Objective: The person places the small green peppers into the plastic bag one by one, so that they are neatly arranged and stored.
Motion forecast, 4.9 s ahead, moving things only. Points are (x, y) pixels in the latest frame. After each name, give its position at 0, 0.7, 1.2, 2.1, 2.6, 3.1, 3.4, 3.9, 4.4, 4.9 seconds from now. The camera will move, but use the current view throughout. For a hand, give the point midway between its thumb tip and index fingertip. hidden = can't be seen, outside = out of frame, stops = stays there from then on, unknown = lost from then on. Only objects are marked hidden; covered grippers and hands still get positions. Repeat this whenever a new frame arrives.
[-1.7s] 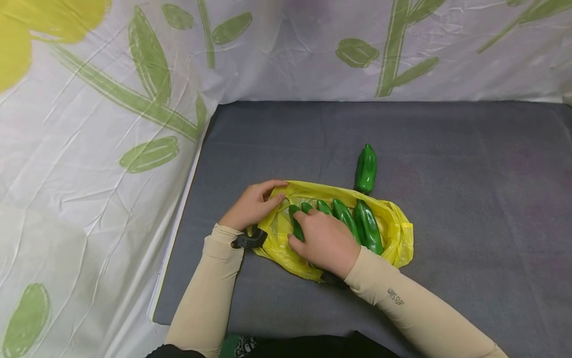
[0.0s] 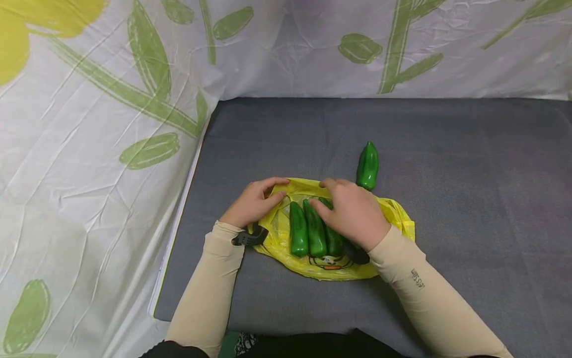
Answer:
small green pepper: (368, 165) (368, 165) (368, 165) (366, 165) (362, 161) (347, 165) (335, 173) (306, 202) (290, 219) (280, 224)
right hand: (310, 195) (356, 163) (363, 166) (365, 166) (361, 164) (346, 170) (334, 177) (306, 205) (288, 219) (275, 227)

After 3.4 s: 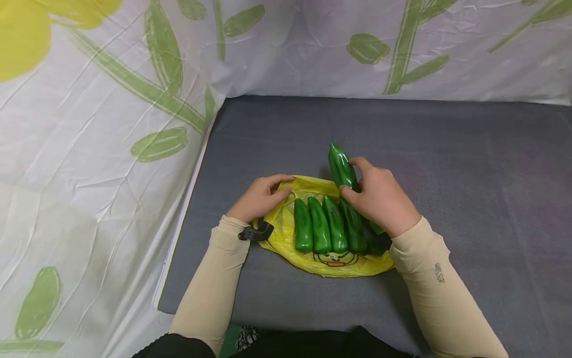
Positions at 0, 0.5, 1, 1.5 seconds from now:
small green pepper: (343, 170) (314, 198) (299, 214) (288, 219)
right hand: (341, 175) (313, 202) (295, 215) (281, 223)

